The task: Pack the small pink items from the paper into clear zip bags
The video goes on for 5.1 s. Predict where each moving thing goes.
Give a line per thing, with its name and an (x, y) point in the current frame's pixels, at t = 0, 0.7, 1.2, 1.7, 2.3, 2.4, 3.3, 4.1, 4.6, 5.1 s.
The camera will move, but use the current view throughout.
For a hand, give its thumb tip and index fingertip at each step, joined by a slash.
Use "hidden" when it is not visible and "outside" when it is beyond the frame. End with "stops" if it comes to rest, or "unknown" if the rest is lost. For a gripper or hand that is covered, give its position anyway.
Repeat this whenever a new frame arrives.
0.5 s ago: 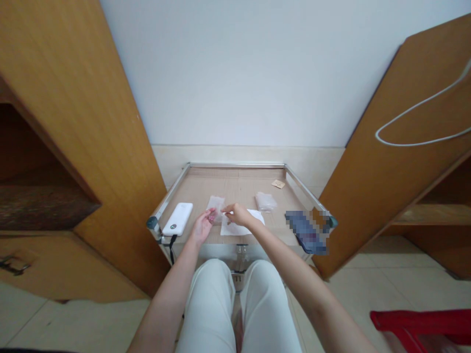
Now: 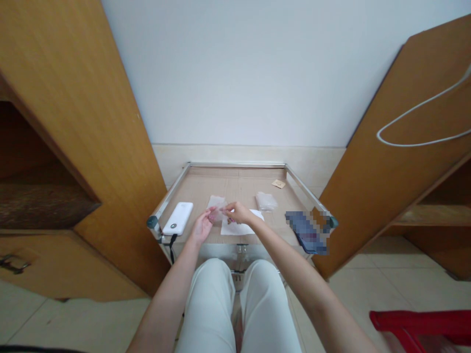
small clear zip bag: (217, 214) (214, 213) (215, 214) (214, 215) (212, 213) (212, 213) (215, 212) (231, 211) (235, 211) (236, 211)
left hand: (211, 212)/(212, 208) (223, 220)/(224, 210) (217, 215)/(220, 204) (218, 218)/(218, 206) (216, 215)/(215, 207) (216, 215)/(215, 207) (217, 215)/(216, 207) (232, 214)/(230, 207) (240, 215)/(235, 207) (242, 214)/(237, 206)
right hand: (224, 213)/(221, 217) (216, 211)/(223, 217) (220, 214)/(224, 218) (218, 216)/(221, 220) (237, 199)/(235, 201) (244, 197)/(240, 199) (250, 204)/(247, 201) stops

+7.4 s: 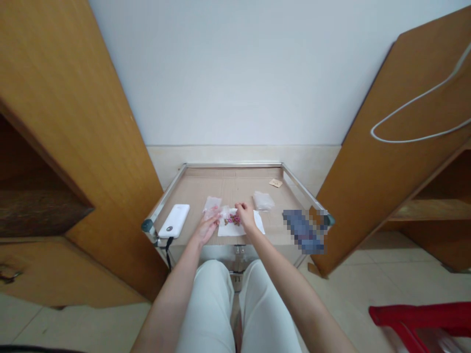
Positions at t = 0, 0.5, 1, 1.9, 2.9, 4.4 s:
small clear zip bag: (224, 213) (224, 209) (226, 211) (228, 226) (229, 231) (229, 236)
left hand: (219, 215)/(218, 207) (217, 214)/(216, 207) (214, 212)/(217, 207) (220, 216)/(219, 216) (226, 220)/(224, 222) (231, 224)/(230, 226)
right hand: (237, 204)/(236, 207) (229, 209)/(229, 212) (235, 207)/(233, 207) (234, 212)/(238, 220) (234, 218)/(241, 226) (231, 223)/(232, 224)

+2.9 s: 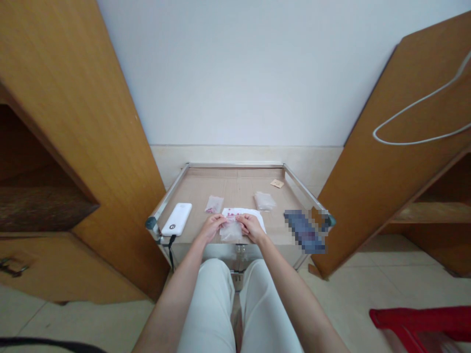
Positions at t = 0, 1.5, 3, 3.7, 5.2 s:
small clear zip bag: (231, 229) (232, 234) (235, 224) (234, 220) hidden
right hand: (237, 217)/(243, 224) (233, 222)/(234, 223) (243, 212)/(242, 216) (243, 206)/(240, 210) unknown

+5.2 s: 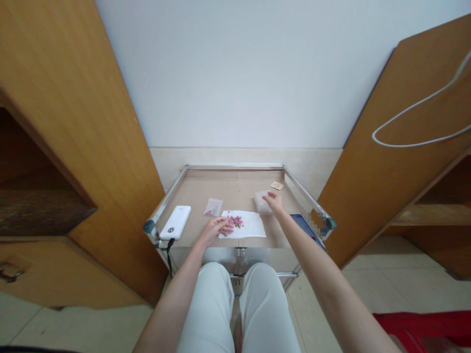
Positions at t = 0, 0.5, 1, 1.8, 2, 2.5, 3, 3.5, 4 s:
left hand: (229, 220)/(230, 223) (229, 220)/(231, 222) (228, 220)/(230, 222) (225, 218)/(225, 221) (226, 220)/(226, 223) (215, 216)/(219, 207) (217, 216)/(220, 216) (217, 211)/(219, 212) (205, 196)/(207, 196)

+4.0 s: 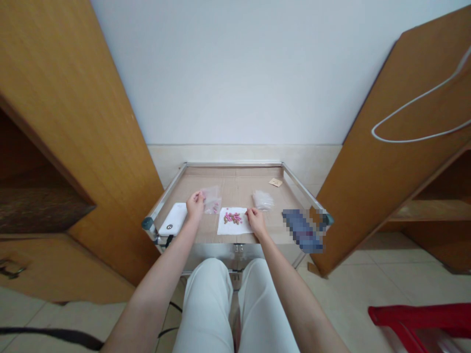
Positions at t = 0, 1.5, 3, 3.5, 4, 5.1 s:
small clear zip bag: (210, 197) (215, 211) (213, 212) stops
left hand: (202, 193)/(204, 193) (215, 217)/(206, 210) (216, 216)/(216, 217) (215, 216)/(211, 222) (215, 215)/(213, 218) (206, 212)/(207, 205)
right hand: (248, 209)/(246, 216) (224, 211)/(223, 214) (218, 216)/(218, 218) (221, 213)/(220, 211) (222, 212)/(219, 214) (221, 214)/(218, 215)

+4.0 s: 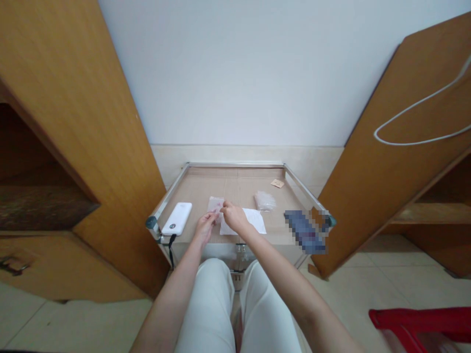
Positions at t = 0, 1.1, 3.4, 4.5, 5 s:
small clear zip bag: (216, 212) (216, 214) (216, 213) (238, 209) (239, 210)
left hand: (218, 215)/(216, 218) (210, 212)/(210, 205) (221, 217)/(220, 209) (245, 218)/(241, 208) (245, 218)/(241, 207)
right hand: (225, 213)/(222, 214) (225, 214)/(222, 215) (250, 204)/(245, 203) (251, 203)/(242, 203) (253, 203)/(245, 203)

